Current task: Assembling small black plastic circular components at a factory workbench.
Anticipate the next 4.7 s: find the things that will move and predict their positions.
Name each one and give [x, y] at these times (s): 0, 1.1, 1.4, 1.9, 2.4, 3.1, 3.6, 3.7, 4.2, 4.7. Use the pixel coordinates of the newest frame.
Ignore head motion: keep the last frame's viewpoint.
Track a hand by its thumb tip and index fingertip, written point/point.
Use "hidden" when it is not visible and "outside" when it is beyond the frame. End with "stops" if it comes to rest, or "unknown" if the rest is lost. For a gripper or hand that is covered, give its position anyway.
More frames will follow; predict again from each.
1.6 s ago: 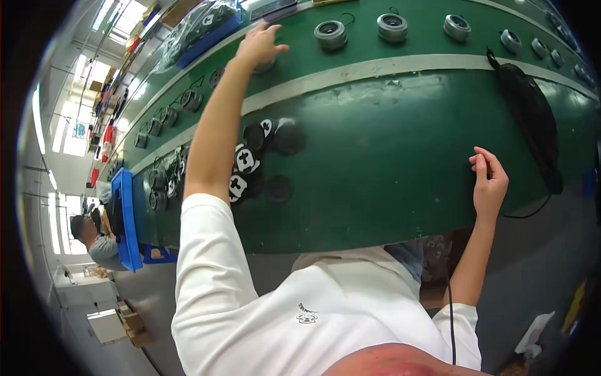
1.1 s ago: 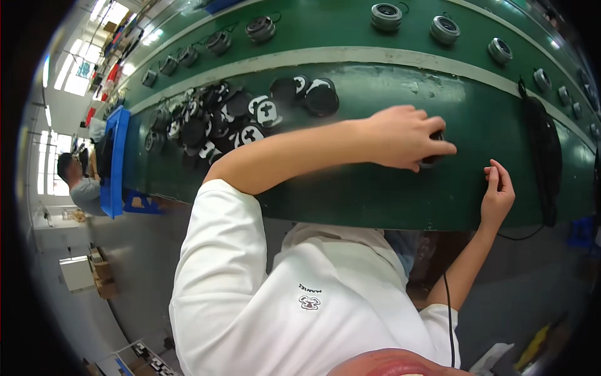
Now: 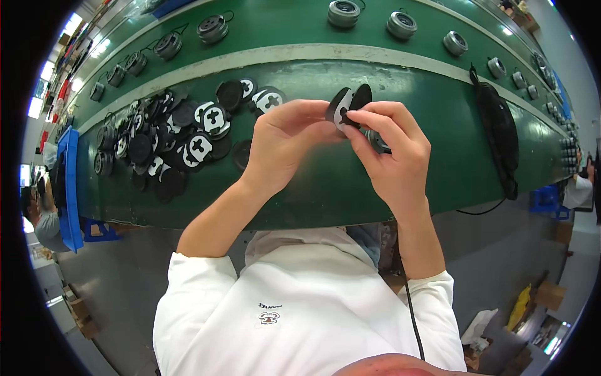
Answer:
round grey speaker with loop strap: [377, 138] [377, 138] [377, 138] [377, 138] [377, 138] [377, 138] [381, 138] [365, 147] [361, 165] [371, 161]
black round rubber pad: [344, 109] [309, 83] [325, 106] [332, 119] [322, 130] [370, 192] [418, 157] [408, 167] [392, 166] [378, 164]
white adhesive backing paper: [342, 109] [307, 83] [385, 129] [459, 188] [489, 219] hidden hidden hidden hidden hidden
left hand: [327, 127]/[331, 110] [296, 104]/[297, 86] [313, 125]/[312, 101] [322, 139]/[324, 113] [313, 138]/[326, 127] [358, 192]/[375, 185] [370, 158]/[419, 123] [350, 165]/[397, 125] [353, 190]/[375, 128] [359, 187]/[374, 133]
right hand: [349, 133]/[350, 118] [320, 108]/[315, 97] [333, 121]/[331, 111] [343, 135]/[340, 127] [488, 228]/[488, 225] [391, 211]/[394, 182] [425, 191]/[435, 168] [418, 192]/[426, 168] [398, 186]/[405, 157] [386, 177]/[389, 153]

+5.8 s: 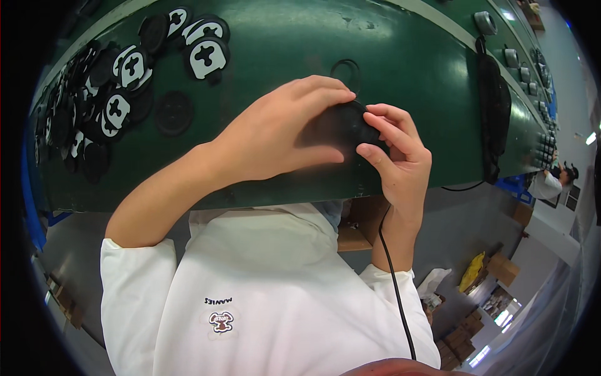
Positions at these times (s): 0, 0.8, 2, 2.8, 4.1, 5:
round grey speaker with loop strap: [346, 127] [341, 109] outside stops
round grey speaker with loop strap: outside outside outside [363, 100] stops
black round rubber pad: [349, 129] [347, 111] hidden hidden hidden hidden
black round rubber pad: hidden hidden [201, 64] [210, 57] [320, 95] [306, 165]
left hand: [336, 153]/[353, 107] [328, 151]/[344, 142] outside [201, 65]/[202, 38] [310, 137]/[309, 131] [293, 166]/[313, 157]
right hand: [353, 150]/[360, 120] [359, 145]/[363, 129] [439, 109]/[433, 98] [442, 115]/[438, 104] [333, 138]/[333, 127] [404, 221]/[405, 217]

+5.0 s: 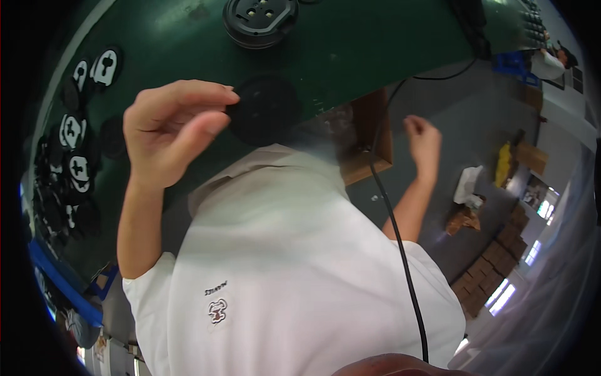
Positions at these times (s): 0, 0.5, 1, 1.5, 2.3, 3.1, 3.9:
round grey speaker with loop strap: [260, 19] [260, 19] [253, 63] [247, 66] [251, 65] [256, 53] hidden
black round rubber pad: [264, 109] [306, 87] [306, 71] [312, 50] [295, 61] [282, 59] hidden
left hand: [217, 119]/[225, 99] [267, 114]/[272, 71] [249, 102]/[271, 13] [261, 106]/[237, 10] [258, 95]/[239, 38] [256, 99]/[259, 80] unknown
right hand: [408, 127]/[407, 123] [330, 132]/[334, 101] [333, 88]/[333, 51] [312, 71]/[309, 36] [289, 78]/[280, 44] [296, 64]/[287, 46] outside

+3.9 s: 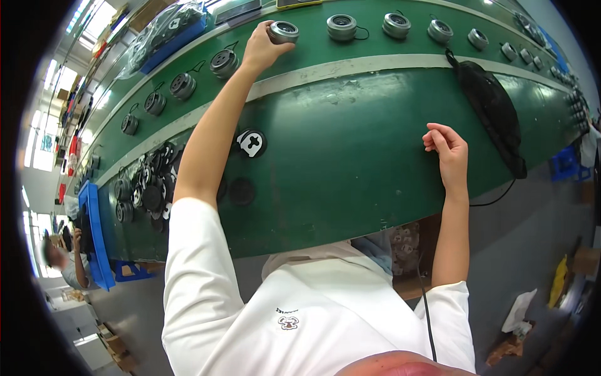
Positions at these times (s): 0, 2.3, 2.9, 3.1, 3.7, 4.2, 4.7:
black round rubber pad: [251, 143] [251, 143] [270, 132] [282, 136] [284, 130] [284, 123] [299, 143]
left hand: [288, 50]/[275, 27] [222, 179]/[228, 157] [264, 132]/[268, 123] [273, 132]/[275, 125] [272, 128]/[272, 121] [281, 138]/[283, 127] [302, 155]/[303, 148]
right hand: [433, 133]/[426, 128] [430, 133]/[424, 127] [469, 200]/[452, 143] [533, 246]/[535, 181] [448, 174]/[424, 155] [297, 137]/[295, 127] [317, 151]/[313, 143]

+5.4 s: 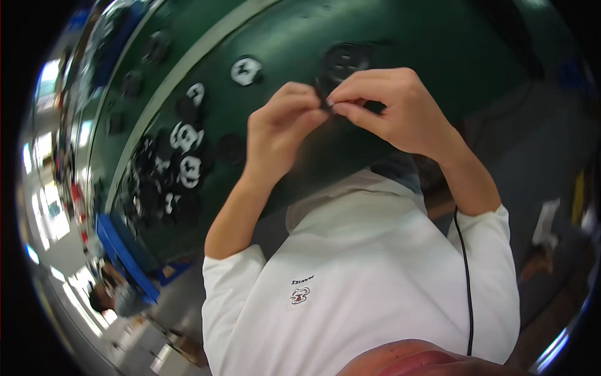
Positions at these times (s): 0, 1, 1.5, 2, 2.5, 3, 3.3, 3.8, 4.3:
round grey speaker with loop strap: [346, 62] [346, 62] [341, 77] [349, 97] [350, 95] [355, 96] [356, 97] [351, 91] [344, 83]
black round rubber pad: [322, 96] [405, 105] [397, 78] [381, 93] [366, 94] [363, 91] [361, 95] [355, 93] [345, 81]
left hand: [317, 117]/[319, 108] [380, 124]/[380, 88] [340, 99]/[350, 38] [349, 129]/[355, 80] [362, 126]/[339, 57] [359, 122]/[344, 69] [358, 121]/[347, 76] [356, 125]/[364, 108] [350, 124]/[368, 100]
right hand: [354, 104]/[346, 100] [422, 136]/[427, 98] [415, 98]/[416, 69] [395, 110]/[389, 79] [382, 105]/[373, 78] [380, 106]/[370, 80] [378, 106]/[368, 81] [382, 102]/[370, 83] [435, 52]/[428, 43]

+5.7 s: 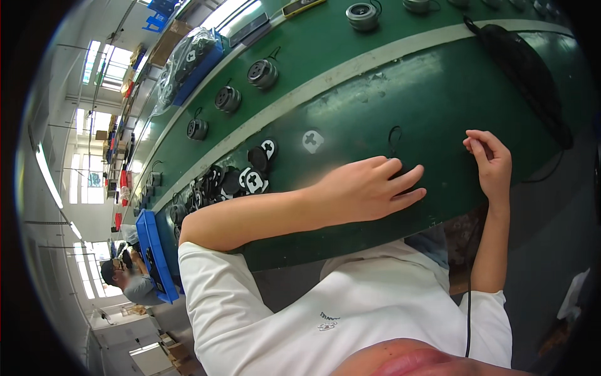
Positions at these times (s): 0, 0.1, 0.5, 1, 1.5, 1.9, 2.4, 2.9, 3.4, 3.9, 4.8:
round grey speaker with loop strap: [394, 172] [392, 153] [309, 38] [322, 37] [322, 37] [322, 37] [322, 37] [322, 37] [322, 37] [322, 37] hidden
round grey speaker with loop strap: [262, 73] [262, 73] [262, 73] [262, 73] [262, 73] [262, 73] [321, 74] [361, 144] stops
black round rubber pad: [312, 141] [312, 141] [312, 141] [312, 141] [312, 141] [312, 141] [312, 141] [311, 136] [310, 151] [336, 168] [353, 182]
left hand: [388, 186]/[411, 179] [384, 167]/[412, 156] [318, 49]/[301, 24] [222, 210]/[194, 178] [219, 157]/[177, 136] [255, 43]/[224, 13] [323, 90]/[326, 55] [319, 151]/[317, 123] [319, 158]/[320, 135] [342, 172]/[342, 147] [361, 194]/[359, 188]
right hand: [472, 140]/[467, 134] [473, 141]/[468, 134] [465, 139]/[460, 132] [471, 140]/[466, 132] [473, 152]/[468, 144] [479, 138]/[474, 132] [473, 140]/[467, 132] unknown

